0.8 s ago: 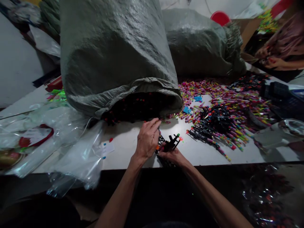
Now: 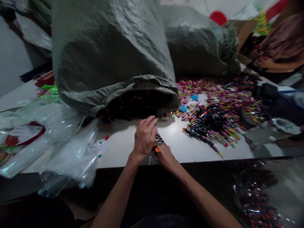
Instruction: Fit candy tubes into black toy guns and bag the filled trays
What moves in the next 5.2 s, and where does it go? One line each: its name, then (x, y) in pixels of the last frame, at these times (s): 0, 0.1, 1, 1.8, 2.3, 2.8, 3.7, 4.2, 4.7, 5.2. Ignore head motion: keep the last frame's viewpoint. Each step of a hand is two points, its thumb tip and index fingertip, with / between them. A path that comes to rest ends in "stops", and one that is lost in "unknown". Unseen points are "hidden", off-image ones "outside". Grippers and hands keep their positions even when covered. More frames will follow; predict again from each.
black lattice tray: (158, 142) (158, 142) (163, 151) (165, 149) (164, 147) (165, 144) (165, 145) (166, 145) (162, 137) (168, 148)
black toy gun: hidden hidden hidden hidden (208, 130) (172, 120) hidden hidden hidden hidden
black toy gun: hidden hidden hidden hidden hidden hidden (205, 133) (174, 132) (162, 150) hidden
left hand: (155, 127)/(159, 120) (155, 129)/(158, 121) (157, 139)/(162, 129) (159, 136)/(162, 124) (157, 136)/(162, 125) (157, 136)/(162, 125) (159, 133)/(164, 123) (157, 137)/(162, 126) (158, 137)/(162, 125) (164, 141)/(168, 130)

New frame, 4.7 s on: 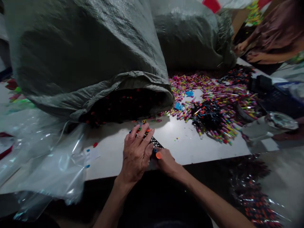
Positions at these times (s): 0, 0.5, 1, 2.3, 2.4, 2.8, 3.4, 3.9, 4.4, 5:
black lattice tray: (154, 144) (161, 156) (160, 153) (159, 153) (160, 153) (158, 153) (158, 155) (159, 154) (159, 152) (154, 147)
black toy gun: hidden (197, 124) (160, 140) hidden hidden hidden hidden hidden hidden hidden
black toy gun: hidden hidden (200, 139) (190, 132) (186, 128) (163, 127) hidden hidden hidden hidden
black toy gun: hidden hidden hidden hidden hidden hidden hidden (190, 125) (177, 129) (162, 146)
left hand: (150, 144)/(154, 130) (157, 149)/(161, 136) (153, 149)/(156, 153) (152, 141)/(158, 130) (151, 141)/(157, 130) (151, 141)/(157, 128) stops
right hand: (151, 159)/(149, 159) (200, 133)/(200, 133) (170, 156)/(169, 153) (194, 143)/(194, 142) (177, 142)/(177, 141) (153, 134)/(155, 135) (180, 121)/(181, 117) (185, 136)/(186, 134) (169, 147)/(173, 145) (153, 158)/(153, 154)

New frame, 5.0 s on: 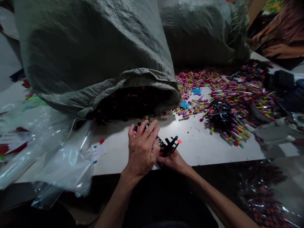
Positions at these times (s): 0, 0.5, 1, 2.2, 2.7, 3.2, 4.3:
black lattice tray: (160, 147) (168, 148) (169, 152) (166, 158) (170, 159) (172, 157) (170, 153)
black toy gun: (169, 146) (165, 155) hidden hidden hidden hidden hidden
left hand: (158, 140)/(162, 127) (161, 145)/(164, 129) (162, 147)/(169, 139) (162, 148)/(169, 133) (162, 148)/(170, 137) (168, 146)/(173, 132) (163, 141)/(169, 126)
right hand: (158, 157)/(158, 153) (179, 148)/(176, 139) (218, 130)/(216, 129) (156, 146)/(154, 142) (209, 134)/(205, 127) (209, 142)/(206, 141) unknown

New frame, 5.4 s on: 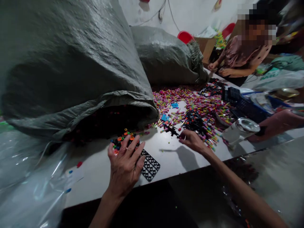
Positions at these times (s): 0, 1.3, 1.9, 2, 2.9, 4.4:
black toy gun: hidden hidden (191, 133) (181, 136) hidden hidden
left hand: (141, 156)/(145, 143) (139, 157)/(144, 144) (143, 163)/(149, 157) (143, 163)/(146, 165) (141, 161)/(146, 146) (140, 160)/(147, 148)

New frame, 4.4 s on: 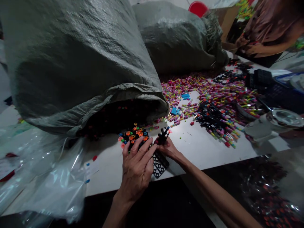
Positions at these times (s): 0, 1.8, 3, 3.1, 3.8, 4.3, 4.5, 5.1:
black lattice tray: (156, 161) (155, 155) (155, 166) (155, 165) (157, 165) (157, 160) stops
black toy gun: hidden hidden hidden hidden (222, 118) (175, 128) (166, 134) hidden
left hand: (151, 159)/(158, 146) (148, 156)/(154, 143) (152, 165)/(157, 163) (152, 166)/(157, 155) (154, 161)/(159, 146) (151, 157)/(159, 145) (151, 157)/(159, 144) (154, 155)/(159, 139)
right hand: (154, 146)/(156, 145) (153, 168)/(149, 167) (154, 155)/(155, 153) unknown

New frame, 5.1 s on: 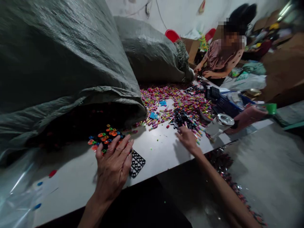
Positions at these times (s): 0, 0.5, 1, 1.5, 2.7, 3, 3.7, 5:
black toy gun: hidden (185, 119) (154, 153) hidden hidden hidden hidden hidden
black toy gun: hidden hidden hidden hidden (171, 134) (145, 149) hidden hidden
left hand: (130, 157)/(136, 142) (130, 157)/(136, 142) (129, 160)/(136, 146) (129, 161)/(135, 147) (129, 166)/(138, 157) (128, 166)/(136, 150) (130, 166)/(137, 149) (130, 163)/(139, 150)
right hand: (173, 135)/(174, 132) (189, 123)/(189, 124) (141, 167)/(145, 162) unknown

